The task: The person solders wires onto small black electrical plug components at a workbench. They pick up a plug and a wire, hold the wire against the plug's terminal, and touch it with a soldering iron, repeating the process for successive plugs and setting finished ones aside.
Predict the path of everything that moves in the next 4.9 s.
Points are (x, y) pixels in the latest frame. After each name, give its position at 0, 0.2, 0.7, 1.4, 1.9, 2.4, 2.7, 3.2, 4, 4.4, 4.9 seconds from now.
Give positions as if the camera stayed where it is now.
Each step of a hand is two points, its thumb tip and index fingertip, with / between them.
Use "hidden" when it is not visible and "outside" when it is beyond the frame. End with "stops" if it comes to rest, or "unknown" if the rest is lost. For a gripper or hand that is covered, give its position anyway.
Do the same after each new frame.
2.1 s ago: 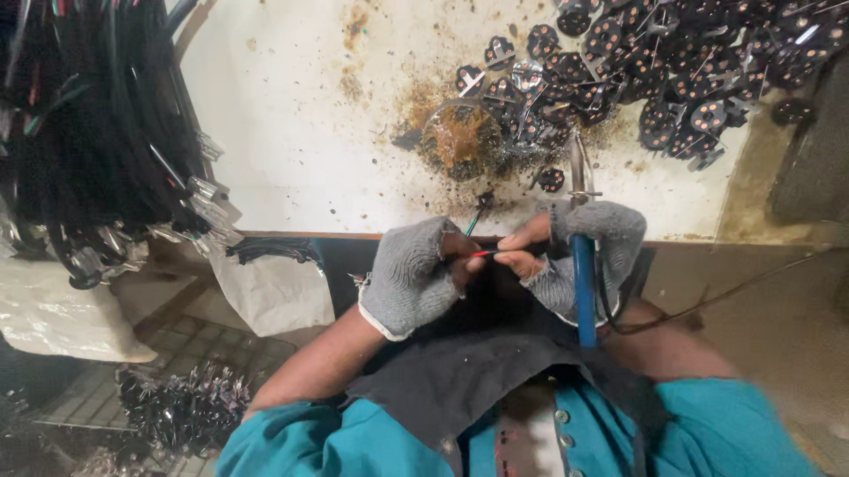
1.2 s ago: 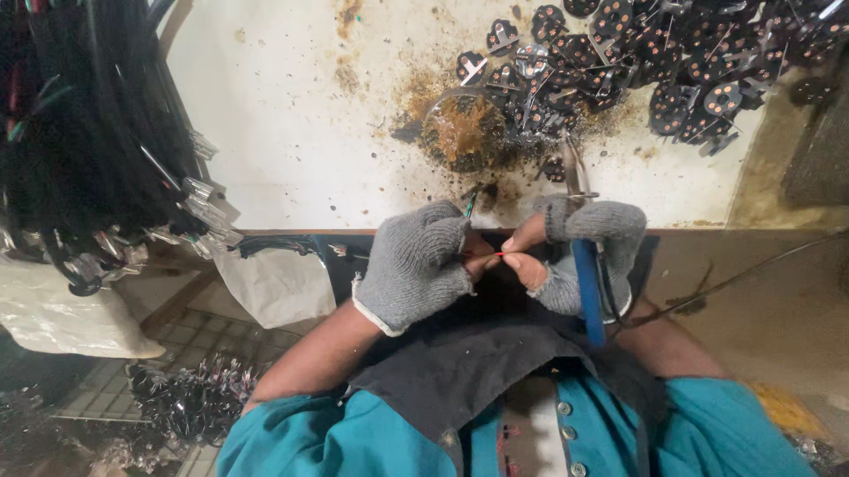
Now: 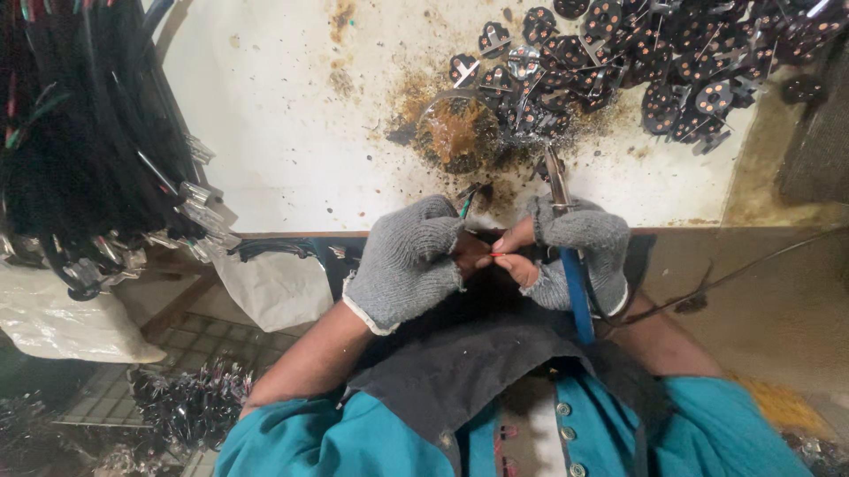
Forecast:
blue-handled soldering iron: (568, 249) (571, 260) (614, 220) (605, 220) (593, 233) (572, 262) (527, 247) (546, 240) (542, 242) (560, 262) (539, 273)
black cable with red and green wires and attached plug: (467, 242) (451, 250) (384, 163) (389, 157) (399, 243) (480, 260) (472, 229) (476, 212) stops
left hand: (472, 266)/(468, 251) (481, 260)/(468, 260) (424, 165)/(404, 171) (425, 160)/(405, 163) (434, 241)/(417, 249) (491, 300)/(479, 290) (464, 256)/(462, 239) (465, 228)/(463, 211) (471, 226)/(467, 212) (476, 218)/(467, 209) (479, 215)/(466, 205)
right hand: (499, 252)/(507, 247) (501, 258)/(504, 246) (536, 196)/(547, 199) (532, 200)/(541, 195) (521, 219)/(528, 206) (508, 244)/(517, 237) (504, 231)/(493, 227) (502, 216)/(506, 222) (508, 224)/(507, 221) (518, 284)/(531, 234) (526, 273)/(514, 257)

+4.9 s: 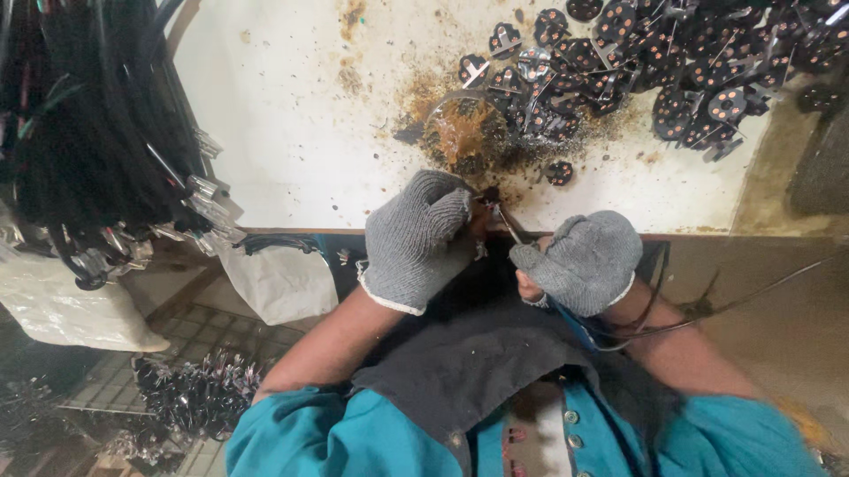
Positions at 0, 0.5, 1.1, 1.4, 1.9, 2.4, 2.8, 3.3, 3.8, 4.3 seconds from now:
blue-handled soldering iron: (541, 276) (541, 279) (551, 283) (544, 278) (541, 280) (560, 279) (571, 255) (566, 239) (577, 238) (547, 247)
left hand: (483, 217)/(470, 207) (479, 222)/(470, 207) (478, 227)/(470, 213) (472, 231)/(468, 210) (480, 223)/(472, 209) (479, 221)/(471, 211) (484, 223)/(472, 212) (479, 219)/(470, 208) (479, 217)/(468, 208) (478, 224)/(467, 209)
right hand: (529, 275)/(517, 259) (525, 275)/(516, 257) (531, 278)/(533, 260) (518, 267)/(531, 278) (522, 279)/(530, 275) (532, 276)/(535, 257) (526, 237)/(527, 240) (515, 215)/(512, 199) (517, 217)/(512, 200) (509, 223)/(506, 203)

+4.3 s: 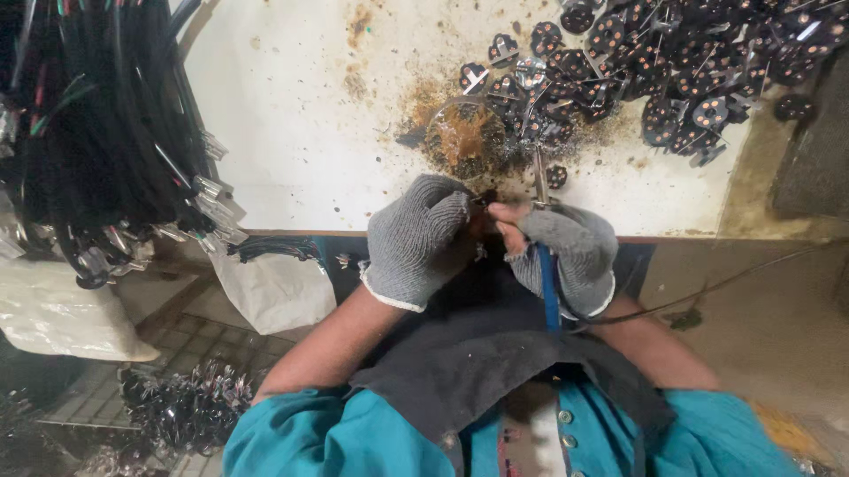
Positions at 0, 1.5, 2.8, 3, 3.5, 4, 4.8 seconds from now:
blue-handled soldering iron: (544, 244) (629, 248) (557, 231) (557, 230) (553, 217) (546, 216) (552, 224)
small round black plug with copper terminals: (554, 176) (554, 176) (494, 211) stops
left hand: (477, 222)/(466, 207) outside (466, 244)/(456, 226) (463, 254)/(457, 227) (464, 249)/(465, 224) stops
right hand: (507, 221)/(504, 201) (558, 222)/(557, 216) (507, 223)/(521, 215) (504, 219)/(520, 213) (504, 212)/(524, 200) (506, 211)/(537, 181) (501, 220)/(518, 207)

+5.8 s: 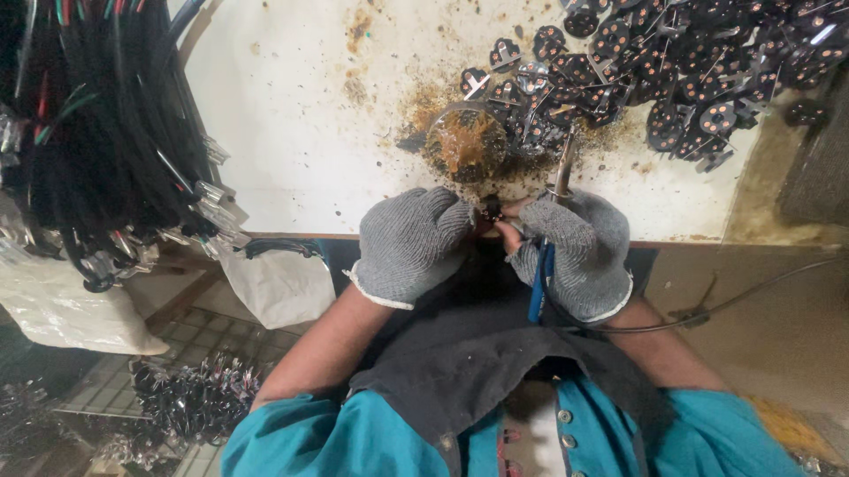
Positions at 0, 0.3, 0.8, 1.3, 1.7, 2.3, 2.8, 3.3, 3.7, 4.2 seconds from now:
blue-handled soldering iron: (550, 235) (550, 237) (549, 236) (549, 238) (555, 243) (577, 247) (575, 226) (596, 222) (567, 236) (553, 232)
small round black plug with copper terminals: (491, 211) (491, 209) (491, 208) (490, 210) (489, 221) (484, 225) (483, 215) (511, 186) (497, 206) (484, 209)
left hand: (467, 243)/(464, 222) (464, 247)/(461, 221) (467, 245)/(468, 221) (468, 262)/(460, 225) (468, 263)/(462, 222) (469, 257)/(464, 223) (469, 249)/(461, 217) (475, 221)/(459, 222) (475, 231)/(458, 222) (469, 239)/(463, 219)
right hand: (504, 225)/(514, 217) (500, 229)/(521, 219) (502, 223)/(520, 223) (507, 228)/(511, 221) (510, 234)/(514, 223) (536, 224)/(528, 205) (529, 212)/(524, 201) (531, 202)/(549, 190) (506, 225)/(520, 197) (515, 224)/(511, 202)

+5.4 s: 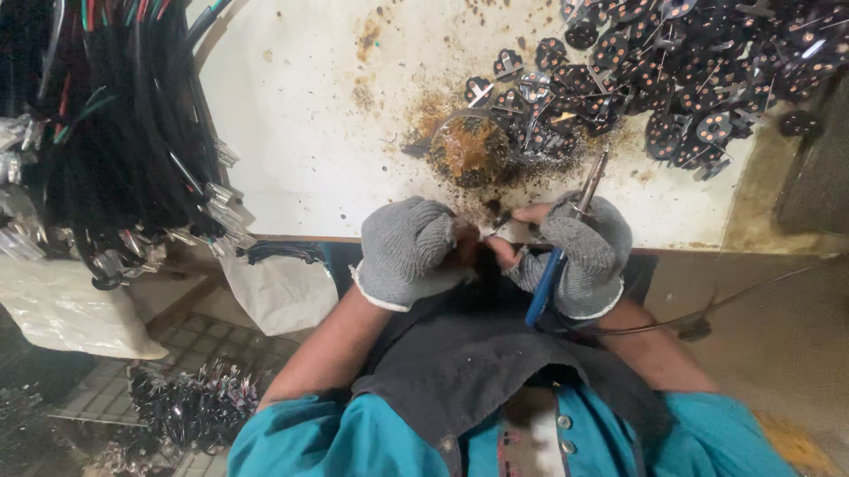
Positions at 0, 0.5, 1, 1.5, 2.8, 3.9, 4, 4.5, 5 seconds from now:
blue-handled soldering iron: (562, 245) (547, 269) (547, 255) (585, 243) (557, 222) (599, 261) (615, 273) (610, 244) (649, 261)
small round black plug with copper terminals: (470, 235) (491, 241) (486, 237) (484, 217) (489, 203) (494, 217) stops
black cable with red and green wires: hidden hidden hidden hidden (6, 143) (481, 260) (491, 264) (483, 254) (456, 248)
left hand: (472, 255)/(469, 224) (478, 264)/(476, 236) (468, 250)/(464, 241) (464, 249)/(475, 237) (28, 171)/(0, 178) (468, 267)/(467, 251) (491, 274)/(488, 254) (480, 256)/(474, 248) (462, 248)/(456, 244)
right hand: (517, 237)/(519, 217) (515, 252)/(511, 227) (511, 239)/(517, 209) (529, 226)/(529, 204) (498, 214)/(517, 196) (508, 270)/(550, 224) (524, 277)/(577, 234) (519, 263)/(530, 237) (562, 258)/(606, 223)

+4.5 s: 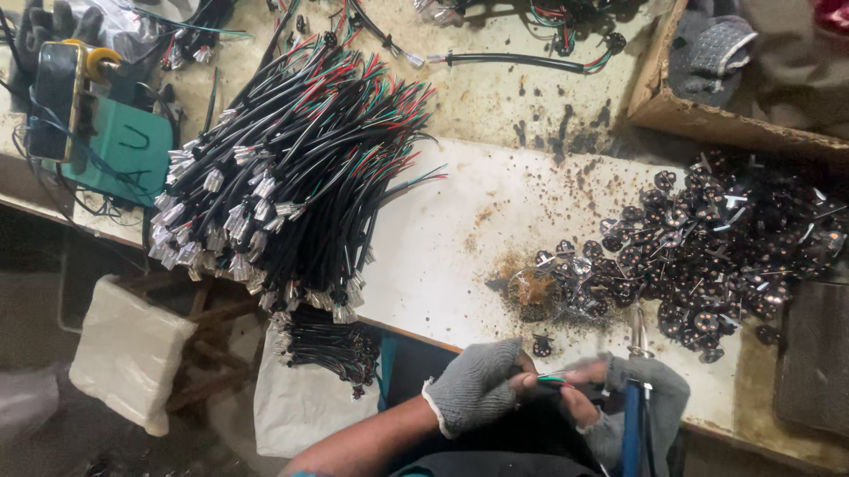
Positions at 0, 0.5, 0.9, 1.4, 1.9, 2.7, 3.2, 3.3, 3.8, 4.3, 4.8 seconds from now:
blue-handled soldering iron: (634, 391) (661, 398) (623, 396) (627, 429) (623, 417) (622, 406) (621, 399) (618, 398) (636, 410) (618, 405) (602, 379)
black cable with red and green wires: (533, 379) (514, 367) (535, 381) (513, 404) (517, 398) (514, 384) (519, 387) (517, 385) (506, 379) (509, 390) (480, 302)
left hand: (531, 380)/(525, 376) (519, 367)/(514, 365) (529, 382)/(523, 382) (530, 428)/(525, 424) (543, 409)/(540, 391) (541, 388)/(536, 382) (543, 392)/(538, 385) (543, 394)/(537, 386) (535, 385)/(528, 380) (537, 391)/(530, 384) (503, 306)/(490, 304)
right hand: (562, 390)/(572, 374) (597, 382)/(630, 365) (557, 395)/(563, 375) (555, 414)/(554, 408) (555, 400)/(564, 401) (555, 399)/(560, 393) (550, 397)/(562, 391) (552, 397)/(564, 393) (570, 396)/(593, 411) (553, 398)/(556, 392) (555, 361)/(579, 359)

